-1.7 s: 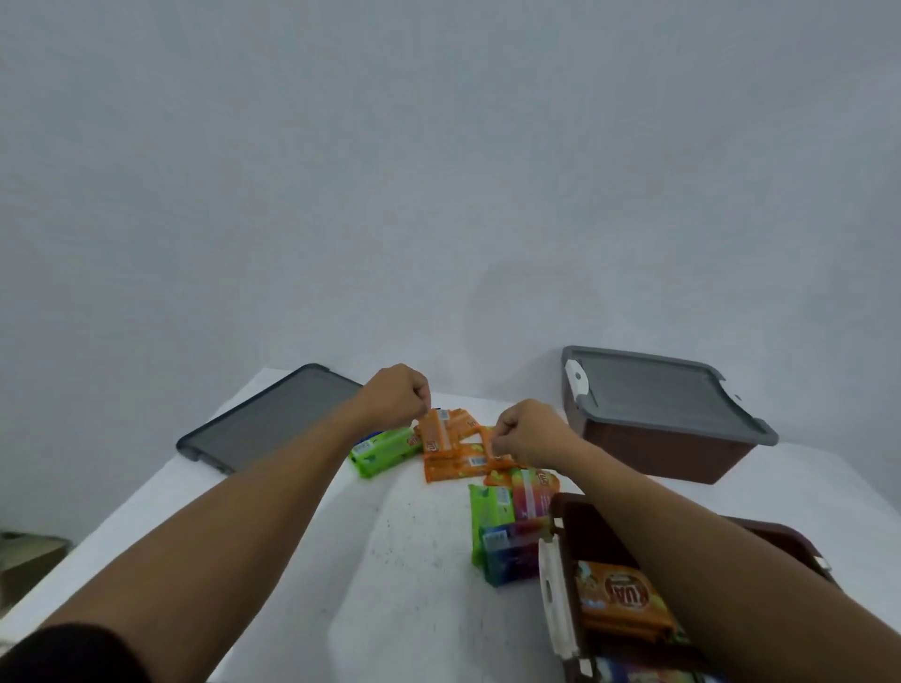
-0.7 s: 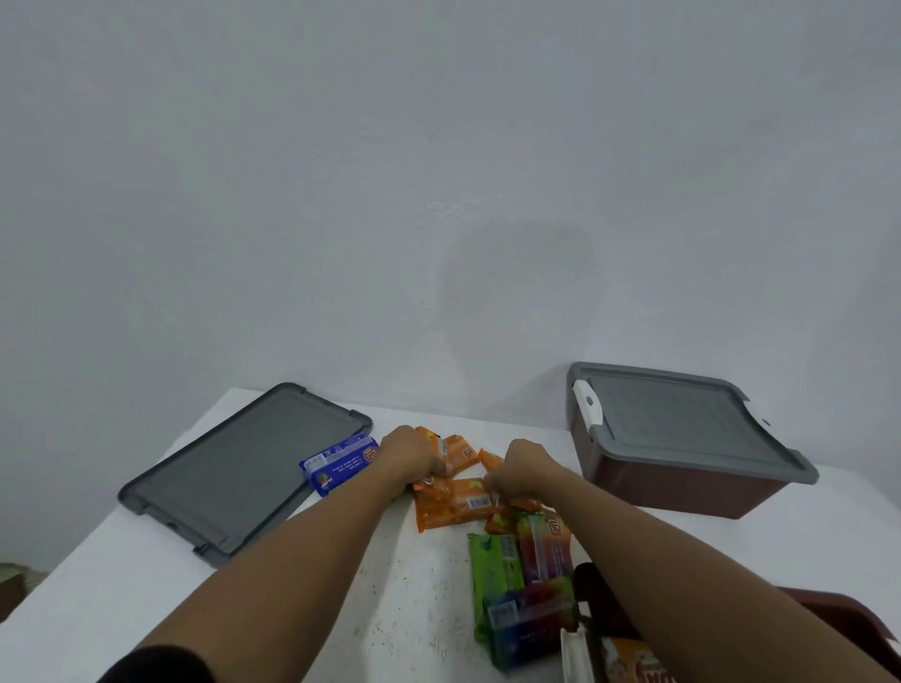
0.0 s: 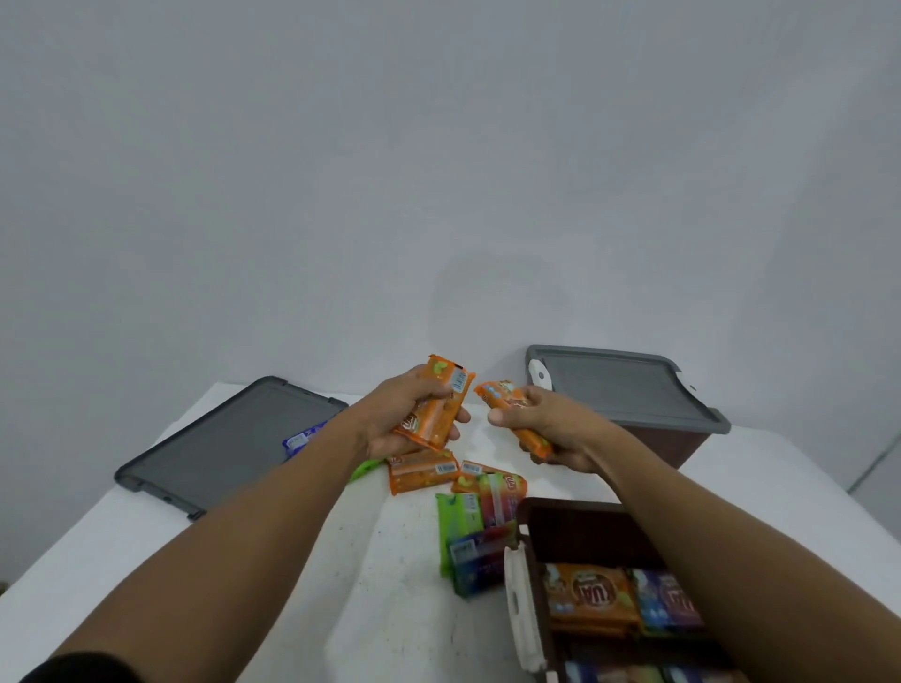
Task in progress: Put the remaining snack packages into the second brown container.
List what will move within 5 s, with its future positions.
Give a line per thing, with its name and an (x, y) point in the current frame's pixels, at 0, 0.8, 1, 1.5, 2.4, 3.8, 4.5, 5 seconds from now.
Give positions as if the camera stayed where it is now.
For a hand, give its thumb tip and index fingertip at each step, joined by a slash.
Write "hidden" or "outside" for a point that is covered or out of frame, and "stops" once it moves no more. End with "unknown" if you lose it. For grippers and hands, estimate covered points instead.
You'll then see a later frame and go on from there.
orange snack package: (438, 401) (641, 596) (633, 613) (618, 601) (600, 594) (583, 581) stops
orange snack package: (515, 418) (675, 577) (669, 589) (665, 593) (664, 594) hidden hidden hidden
green snack package: (366, 468) (366, 468) (366, 468) (366, 468) (366, 468) (366, 468) (363, 455) (347, 456)
orange snack package: (422, 470) (422, 470) (422, 470) (422, 470) (422, 470) (422, 470) (406, 474) (410, 446)
left hand: (452, 391)/(454, 386) (660, 636)/(648, 572) (640, 647)/(639, 581) (632, 644)/(618, 567) (613, 622)/(609, 574) (351, 420)/(365, 432) (360, 483)/(354, 446) (348, 438)/(348, 442)
right hand: (487, 422)/(497, 407) (704, 622)/(675, 553) (698, 632)/(666, 565) (689, 631)/(656, 562) (678, 619)/(662, 576) (451, 446)/(435, 463) (418, 497)/(407, 457) (421, 429)/(410, 435)

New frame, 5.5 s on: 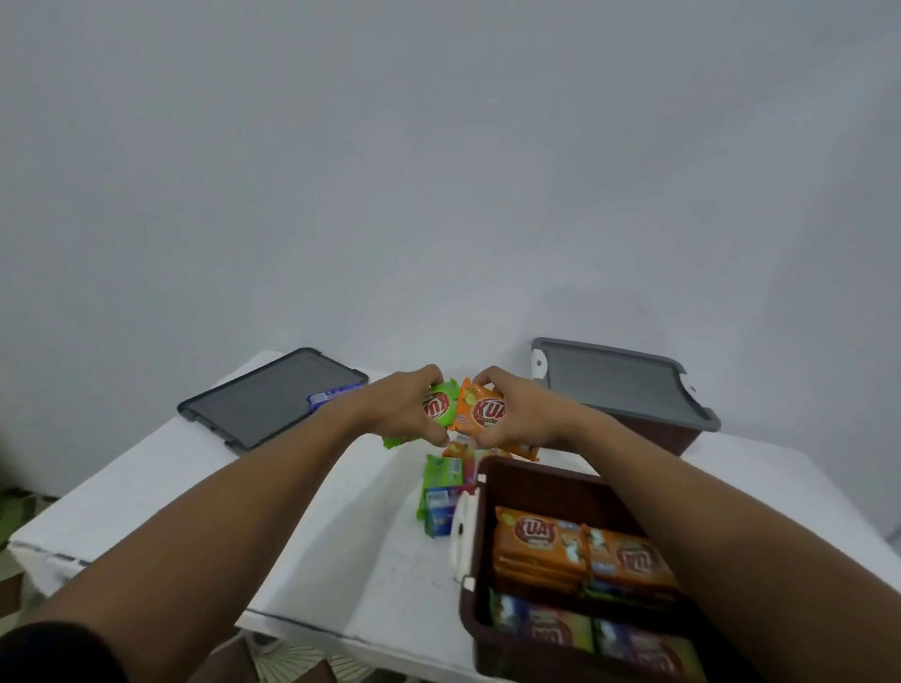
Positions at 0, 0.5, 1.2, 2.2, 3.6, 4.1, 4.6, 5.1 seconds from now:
green snack package: (431, 410) (550, 527) (566, 614) (559, 620) (550, 620) stops
orange snack package: (483, 411) (645, 529) (644, 630) (646, 638) (653, 643) stops
green snack package: (441, 475) (441, 475) (441, 475) (441, 475) (441, 475) (440, 480) (439, 475) (432, 390)
rainbow snack package: (480, 465) (480, 465) (480, 465) (480, 465) (480, 465) (476, 464) (480, 463) (504, 408)
left hand: (449, 441)/(443, 395) (563, 565)/(567, 525) (568, 641)/(572, 605) (556, 630)/(580, 607) (433, 446)/(433, 449) (452, 472)/(424, 460) (459, 467)/(446, 460) (449, 374)/(453, 376)
right hand: (471, 447)/(471, 393) (635, 563)/(612, 528) (644, 655)/(616, 614) (640, 645)/(607, 616) (490, 441)/(488, 441) (482, 461)/(468, 426) (483, 459)/(486, 452) (513, 391)/(508, 388)

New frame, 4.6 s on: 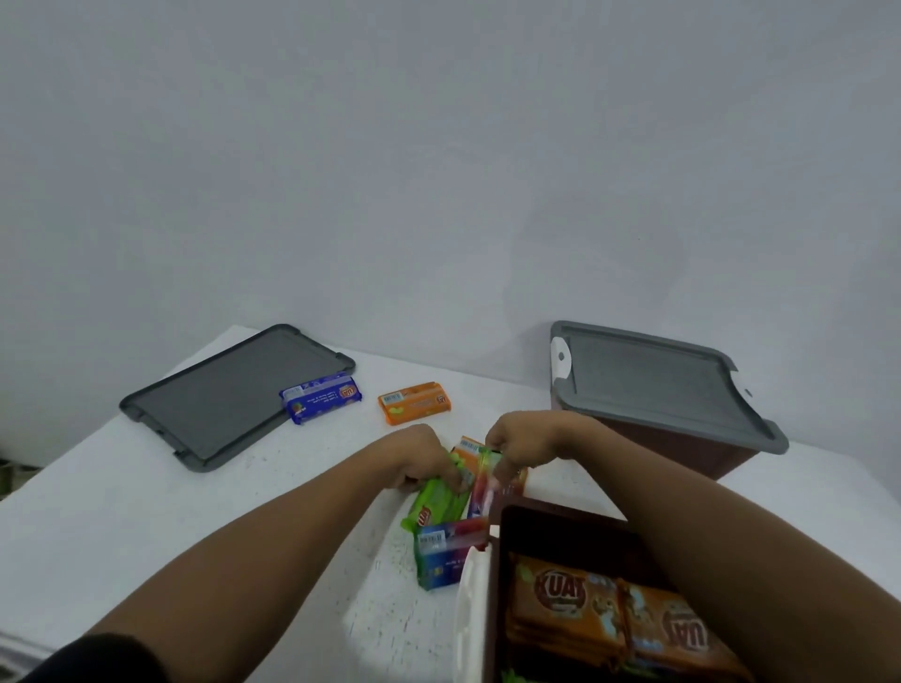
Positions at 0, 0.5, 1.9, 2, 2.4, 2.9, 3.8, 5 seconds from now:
green snack package: (438, 500) (431, 405) (592, 606) (592, 604) (591, 603) (586, 590) (563, 577) (563, 577)
rainbow snack package: (489, 486) (525, 433) (701, 650) (694, 643) (681, 636) stops
blue snack package: (321, 397) (321, 397) (321, 397) (321, 397) (321, 397) (321, 397) (321, 397) (340, 391)
left hand: (462, 490)/(446, 479) (453, 385)/(458, 386) (593, 676)/(605, 589) (593, 672)/(608, 586) (596, 658)/(623, 580) (600, 649)/(600, 583) (557, 526)/(547, 523) (324, 415)/(326, 397)
right hand: (492, 482)/(495, 470) (537, 412)/(529, 403) outside/(686, 627) outside/(673, 614) (698, 679)/(651, 595) (700, 657)/(658, 595) (605, 532)/(598, 529) (427, 413)/(406, 376)

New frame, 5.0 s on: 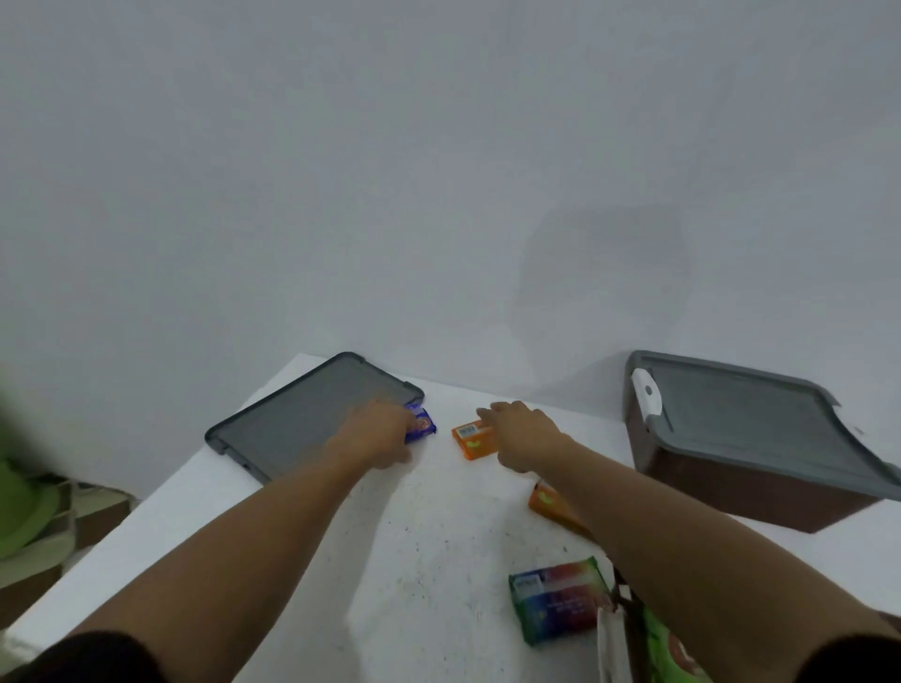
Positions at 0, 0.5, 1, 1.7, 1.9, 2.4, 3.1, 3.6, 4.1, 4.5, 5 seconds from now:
blue snack package: (414, 424) (419, 426) (423, 442) (672, 578) outside outside outside outside outside stops
orange snack package: (479, 438) (488, 449) (504, 445) (851, 632) outside outside outside outside outside stops
left hand: (406, 451)/(405, 431) (411, 448)/(404, 407) (442, 438)/(444, 423) (730, 555)/(712, 577) outside outside outside outside outside (745, 610)/(736, 626) (585, 506)/(583, 509)
right hand: (508, 449)/(482, 409) (488, 465)/(481, 422) (489, 441)/(491, 430) (822, 609)/(756, 579) outside outside outside outside outside (781, 629)/(767, 624) (624, 494)/(624, 498)

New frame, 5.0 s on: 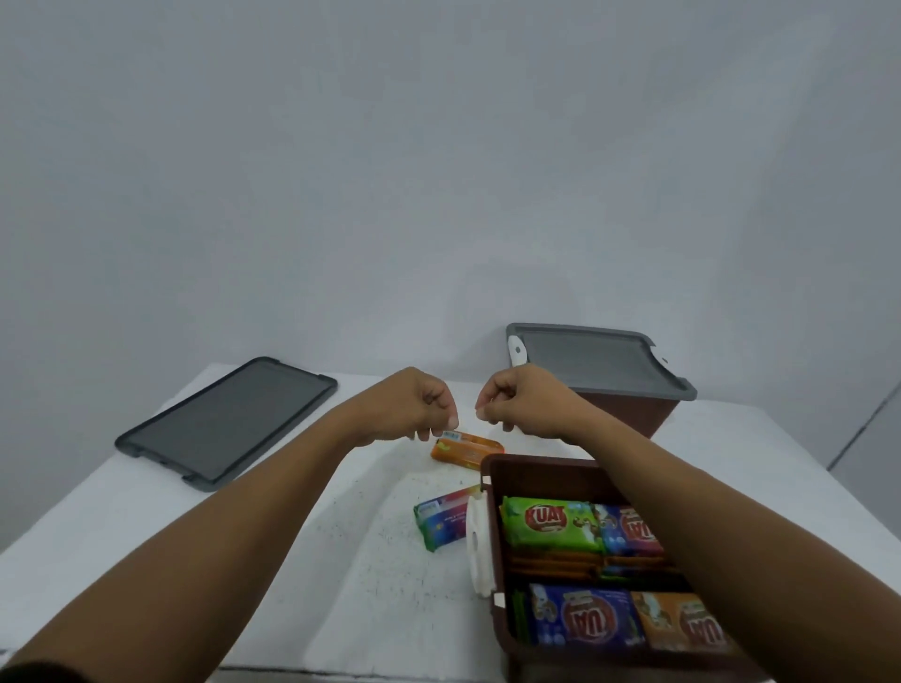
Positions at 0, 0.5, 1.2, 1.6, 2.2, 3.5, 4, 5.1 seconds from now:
rainbow snack package: (445, 517) (442, 522) (430, 462) (435, 421) (550, 431) (594, 519) (586, 511) (582, 520)
orange snack package: (466, 449) (466, 445) (468, 432) (502, 413) (611, 424) (656, 491) (647, 504) (637, 522)
left hand: (452, 422)/(452, 424) (465, 509)/(461, 486) (436, 484)/(428, 450) (460, 447)/(442, 414) (553, 433)/(553, 446) (626, 562)/(601, 498) (611, 541)/(599, 489) (599, 545)/(592, 484)
right hand: (481, 409)/(481, 412) (478, 446)/(464, 433) (461, 432)/(469, 427) (479, 403)/(493, 409) (609, 451)/(593, 424) (654, 534)/(639, 478) (647, 547)/(627, 489) (639, 562)/(635, 506)

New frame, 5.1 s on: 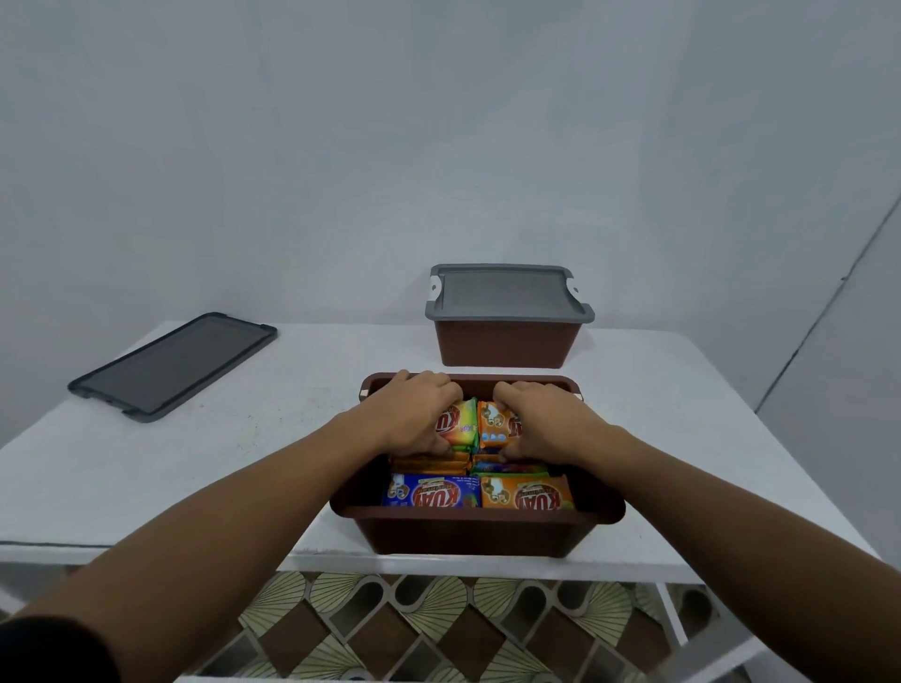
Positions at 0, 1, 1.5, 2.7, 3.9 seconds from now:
left hand: (460, 443)/(464, 395) (454, 436)/(458, 405) (459, 436)/(458, 404) (385, 416)/(411, 419) (451, 402)/(447, 398)
right hand: (494, 455)/(496, 409) (496, 434)/(492, 403) (491, 436)/(490, 403) (449, 402)/(457, 408) (541, 404)/(546, 414)

